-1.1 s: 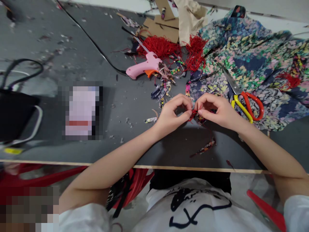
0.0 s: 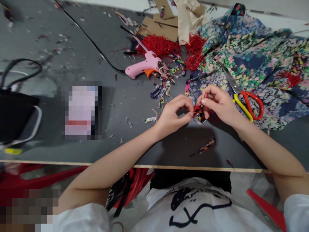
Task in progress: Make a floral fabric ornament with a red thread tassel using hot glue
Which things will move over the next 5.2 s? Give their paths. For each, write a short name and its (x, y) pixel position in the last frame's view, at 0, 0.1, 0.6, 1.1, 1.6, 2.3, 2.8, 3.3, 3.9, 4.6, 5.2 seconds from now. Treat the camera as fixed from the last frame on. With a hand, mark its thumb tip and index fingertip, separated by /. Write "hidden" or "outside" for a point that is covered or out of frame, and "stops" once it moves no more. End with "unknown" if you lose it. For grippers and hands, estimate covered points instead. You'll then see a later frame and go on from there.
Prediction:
left hand: (192, 112)/(191, 115) (192, 111)/(190, 113) (190, 108)/(180, 106) (185, 111)/(185, 101) (195, 108)/(187, 98) (194, 104)/(191, 107) (189, 102)/(185, 108) (188, 101)/(183, 106) (190, 104)/(184, 110) (191, 104)/(183, 112) (189, 105)/(181, 113)
right hand: (200, 101)/(205, 100) (200, 101)/(205, 100) (199, 104)/(204, 102) (199, 105)/(203, 103) (200, 104)/(205, 101) (203, 96)/(204, 93) (206, 92)/(207, 94) (202, 100)/(203, 101) (201, 103)/(205, 103) (202, 103)/(205, 104) (207, 101)/(206, 102)

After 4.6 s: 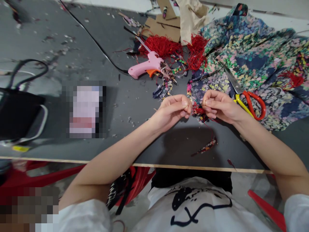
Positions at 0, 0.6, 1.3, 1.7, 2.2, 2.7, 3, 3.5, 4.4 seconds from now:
red thread tassel strand: (197, 110) (199, 111) (196, 109) (199, 102) (201, 100) (198, 111) (195, 109) (194, 107) (197, 110)
small floral fabric ornament: (200, 115) (202, 117) (200, 117) (204, 115) (205, 114) (204, 118) (203, 120) stops
left hand: (193, 104)/(185, 112) (192, 105)/(183, 113) (184, 88)/(186, 99) (200, 111)/(197, 105) (195, 101)/(200, 99) (197, 106)/(193, 105) (195, 107)/(195, 106) (189, 101)/(188, 101) (199, 108)/(193, 109)
right hand: (204, 103)/(207, 104) (209, 101)/(208, 103) (197, 108)/(198, 112) (202, 99)/(202, 104) (210, 91)/(212, 93) (199, 103)/(195, 112) (197, 111)/(196, 113) (197, 111)/(198, 114) (195, 117)/(201, 121)

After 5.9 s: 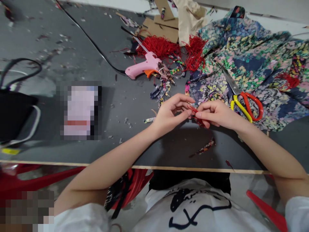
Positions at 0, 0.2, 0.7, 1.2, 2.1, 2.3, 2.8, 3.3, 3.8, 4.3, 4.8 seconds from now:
red thread tassel strand: (194, 111) (193, 110) (197, 107) (202, 100) (191, 109) (192, 110) (198, 109) (196, 111) (198, 111) (204, 107) (205, 109)
small floral fabric ornament: (200, 122) (201, 121) (201, 119) (199, 116) (205, 113) (200, 114) (198, 118) (198, 116) (198, 114) (199, 112) (194, 114)
left hand: (194, 112)/(193, 103) (187, 110)/(192, 103) (198, 116)/(192, 100) (187, 103)/(186, 104) (191, 116)/(202, 109) (188, 116)/(204, 107) (196, 117)/(199, 108) (201, 113)/(201, 118) (204, 120)/(201, 124) (208, 126)/(203, 130) (199, 119)/(202, 111)
right hand: (193, 116)/(199, 121) (194, 115)/(198, 120) (196, 109)/(200, 115) (203, 105)/(199, 106) (208, 98)/(204, 85) (205, 106)/(201, 110) (196, 109)/(197, 112) (196, 110)/(197, 111) (199, 118)/(199, 117) (201, 108)/(200, 110) (200, 116)/(201, 121)

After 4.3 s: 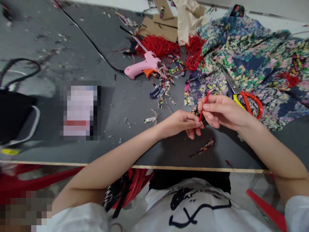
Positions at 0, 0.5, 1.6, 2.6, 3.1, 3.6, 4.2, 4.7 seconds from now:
red thread tassel strand: (204, 106) (204, 108) (201, 126) (198, 115) (199, 108) (199, 110) (177, 94) (169, 93)
left hand: (207, 126)/(202, 130) (199, 118)/(202, 110) (182, 108)/(206, 108) (200, 114)/(195, 124) (196, 113)/(196, 120) (196, 112)/(196, 119) (176, 86)/(178, 103) (168, 80)/(172, 96)
right hand: (200, 108)/(200, 109) (199, 115)/(200, 120) (191, 134)/(190, 137) (198, 112)/(198, 113) (206, 105)/(205, 108) (203, 105)/(204, 111) (187, 132)/(176, 116) (192, 115)/(184, 111)

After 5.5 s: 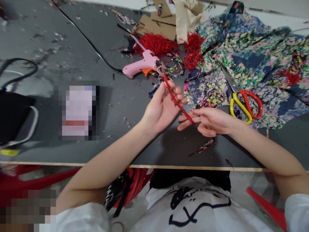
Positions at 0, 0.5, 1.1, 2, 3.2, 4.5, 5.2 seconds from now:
red thread tassel strand: (178, 103) (179, 104) (196, 121) (196, 111) (197, 111) (202, 106) (196, 114)
small floral fabric ornament: (195, 112) (195, 112) (198, 113) (204, 115) (204, 113) (205, 113) (200, 115)
left hand: (165, 76)/(175, 87) (159, 80)/(171, 84) (194, 115)/(204, 114) (191, 111)/(197, 117) (192, 110)/(197, 117) (196, 111)/(198, 113) (202, 126)/(199, 135)
right hand: (191, 112)/(181, 122) (193, 117)/(189, 125) (198, 122)/(203, 132) (207, 104)/(210, 112) (208, 104)/(210, 106) (209, 101)/(212, 104) (199, 108)/(196, 108)

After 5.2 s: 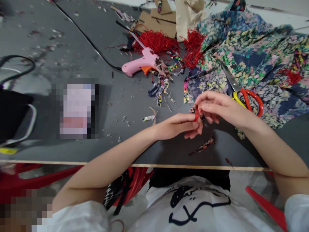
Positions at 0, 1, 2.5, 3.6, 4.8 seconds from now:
red thread tassel strand: (196, 113) (188, 119) (198, 114) (200, 112) (197, 112)
left hand: (203, 125)/(199, 134) (197, 106)/(197, 117) (196, 108)/(188, 119) (200, 118)/(199, 126) (197, 115)/(201, 118)
right hand: (200, 107)/(196, 107) (183, 140)/(185, 144) (202, 113)/(209, 119) (198, 106)/(208, 114) (204, 102)/(197, 105)

